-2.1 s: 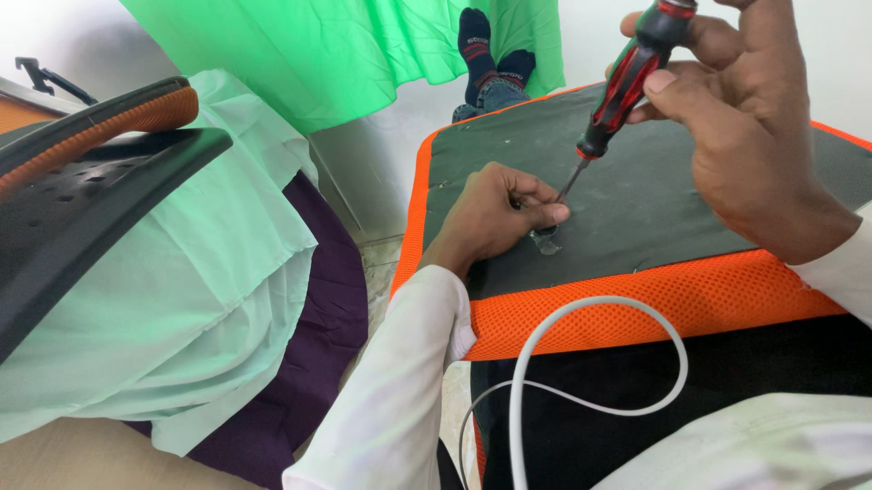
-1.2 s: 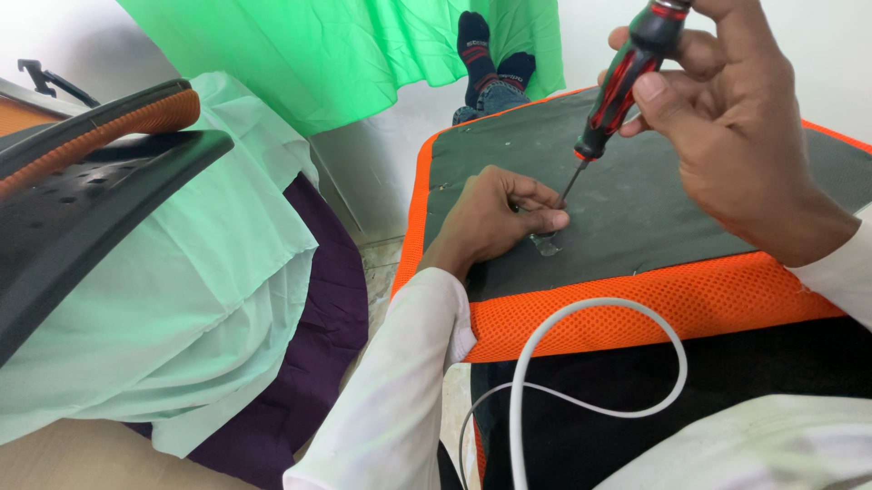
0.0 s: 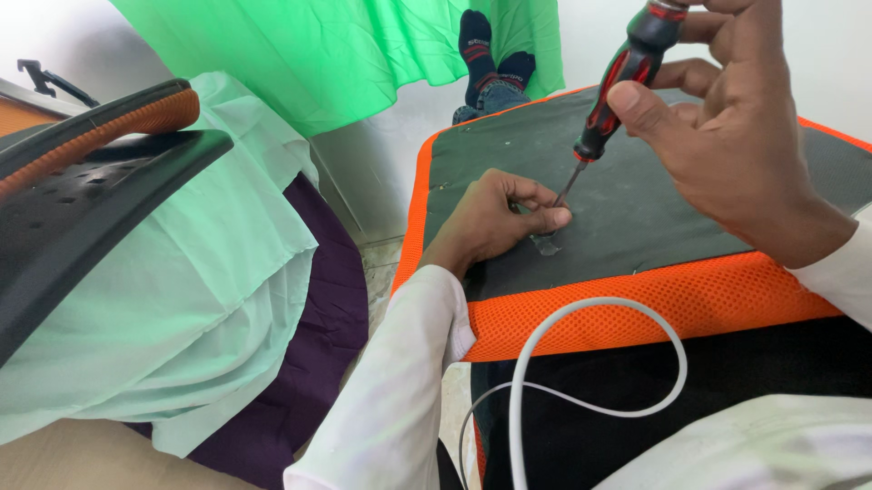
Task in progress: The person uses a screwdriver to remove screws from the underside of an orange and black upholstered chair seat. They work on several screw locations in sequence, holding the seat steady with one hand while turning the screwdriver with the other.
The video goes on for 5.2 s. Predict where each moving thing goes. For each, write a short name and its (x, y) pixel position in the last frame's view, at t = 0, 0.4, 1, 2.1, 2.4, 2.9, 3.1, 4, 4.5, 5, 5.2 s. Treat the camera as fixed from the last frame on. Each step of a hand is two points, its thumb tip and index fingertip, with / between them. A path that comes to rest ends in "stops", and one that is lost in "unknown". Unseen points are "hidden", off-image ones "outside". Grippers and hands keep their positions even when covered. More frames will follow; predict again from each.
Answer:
right hand: (619, 91)/outside (630, 90)/(664, 3) (623, 90)/outside (634, 77)/(642, 3) (638, 71)/(646, 7) (632, 78)/(652, 7) (639, 74)/outside (622, 98)/outside (619, 102)/outside (639, 79)/outside (639, 84)/outside

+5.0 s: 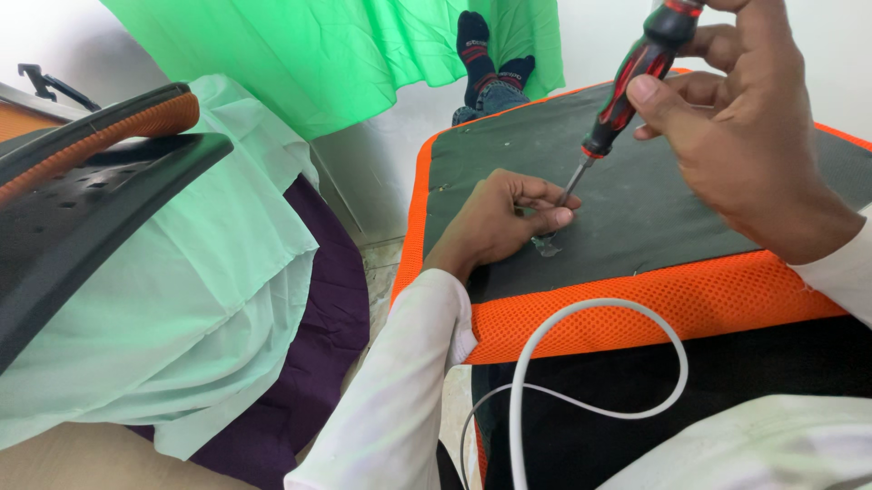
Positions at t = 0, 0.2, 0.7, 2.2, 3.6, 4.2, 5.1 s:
red and black screwdriver: (621, 105) (620, 107) (617, 104) (625, 111) (619, 110) (603, 111) (626, 111)
left hand: (569, 223)/(570, 205) (570, 223)/(564, 208) (571, 219)/(559, 210) (571, 217)/(567, 201) (564, 228)/(560, 212) (560, 229)/(552, 213) (562, 221)/(553, 206)
right hand: (635, 80)/outside (635, 85)/(669, 1) (632, 79)/outside (626, 86)/(666, 12) (625, 87)/(665, 6) (638, 85)/(659, 20) (634, 90)/(664, 18)

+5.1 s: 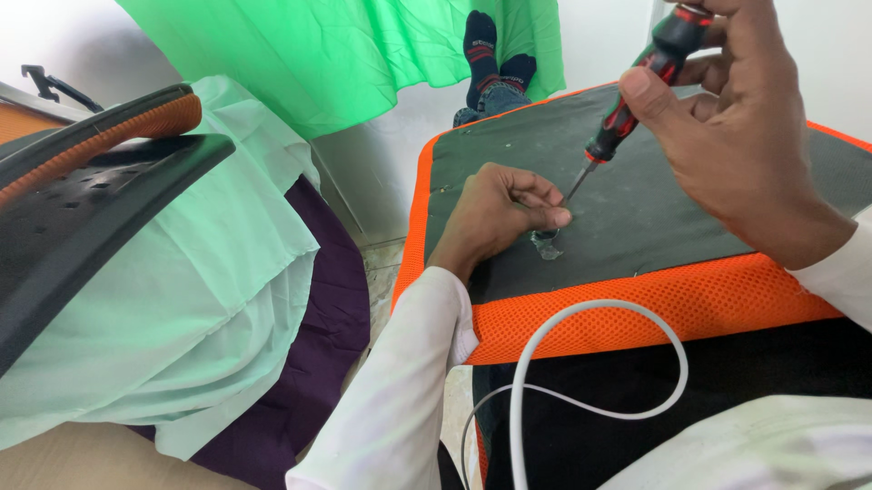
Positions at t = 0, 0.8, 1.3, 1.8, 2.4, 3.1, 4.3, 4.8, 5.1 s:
red and black screwdriver: (627, 112) (611, 111) (614, 108) (614, 108) (616, 109) (616, 106) (619, 110) (618, 109) (609, 107)
left hand: (562, 221)/(554, 206) (571, 223)/(570, 207) (568, 218)/(570, 205) (568, 219)/(572, 204) (571, 221)/(573, 208) (569, 226)/(568, 209) (566, 226)/(561, 210) (567, 225)/(563, 212) (575, 215)/(575, 203)
right hand: (635, 90)/(665, 18) (635, 89)/(650, 9) (645, 75)/(657, 6) (632, 77)/(662, 4) (656, 69)/(658, 2) (622, 81)/(644, 9) (615, 97)/(652, 12) (615, 99)/(652, 9) (668, 72)/outside

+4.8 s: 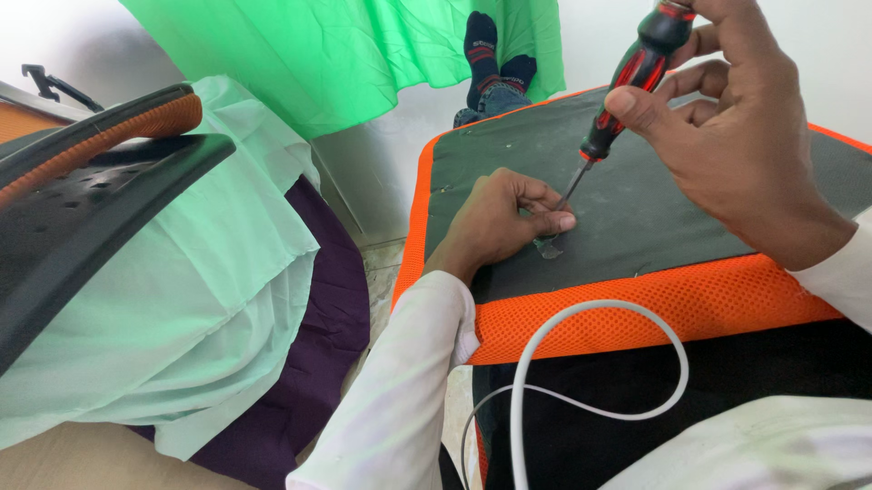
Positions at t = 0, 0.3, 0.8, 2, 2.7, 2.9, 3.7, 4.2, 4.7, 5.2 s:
right hand: (616, 100)/(653, 10) (669, 73)/outside (655, 70)/outside (621, 99)/(665, 8) (634, 91)/(677, 8) (658, 75)/outside (640, 75)/(649, 7) (632, 78)/(660, 13) (629, 94)/(672, 8) (636, 91)/outside

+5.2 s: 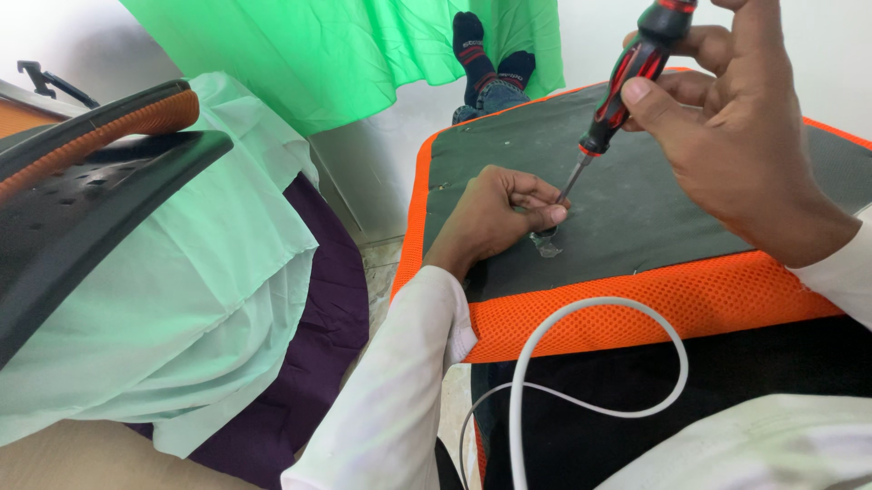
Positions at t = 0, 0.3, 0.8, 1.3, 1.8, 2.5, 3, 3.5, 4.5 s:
red and black screwdriver: (617, 102) (617, 102) (616, 107) (614, 110) (618, 106) (599, 120) (622, 104) (621, 108) (621, 112)
left hand: (561, 218)/(563, 203) (561, 213)/(570, 201) (564, 225)/(565, 205) (568, 220)/(564, 209) (572, 214)/(566, 203) (573, 227)/(551, 219) (571, 218)/(560, 208) (571, 224)/(562, 209) (568, 236)/(547, 220)
right hand: (636, 87)/outside (621, 95)/outside (624, 96)/(670, 13) (618, 90)/outside (650, 79)/outside (651, 94)/(628, 43) (646, 66)/outside (635, 76)/(677, 6) (632, 81)/(671, 11)

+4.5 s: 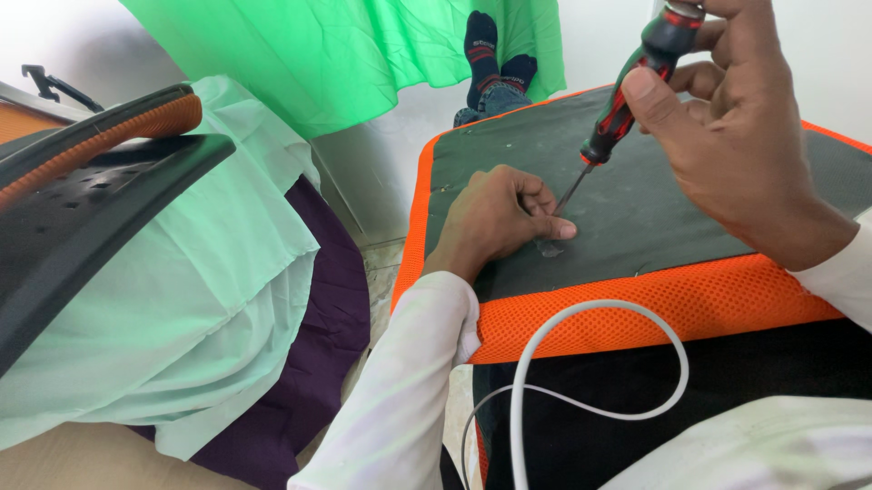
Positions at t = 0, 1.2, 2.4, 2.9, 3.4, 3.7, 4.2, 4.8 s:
red and black screwdriver: (620, 113) (609, 110) (625, 110) (611, 98) (648, 83) (625, 118) (692, 80) (712, 76)
left hand: (568, 236)/(546, 220) (530, 215)/(544, 212) (573, 254)/(532, 226) (530, 238)/(533, 206) (500, 217)/(528, 201) (507, 216)/(526, 202) (514, 218)/(527, 201) (514, 218)/(528, 201)
right hand: (631, 81)/(670, 12) (599, 113)/outside (620, 100)/(686, 4) (602, 85)/outside (667, 66)/outside (624, 111)/(689, 20) (697, 74)/(744, 55) (676, 90)/(772, 28)

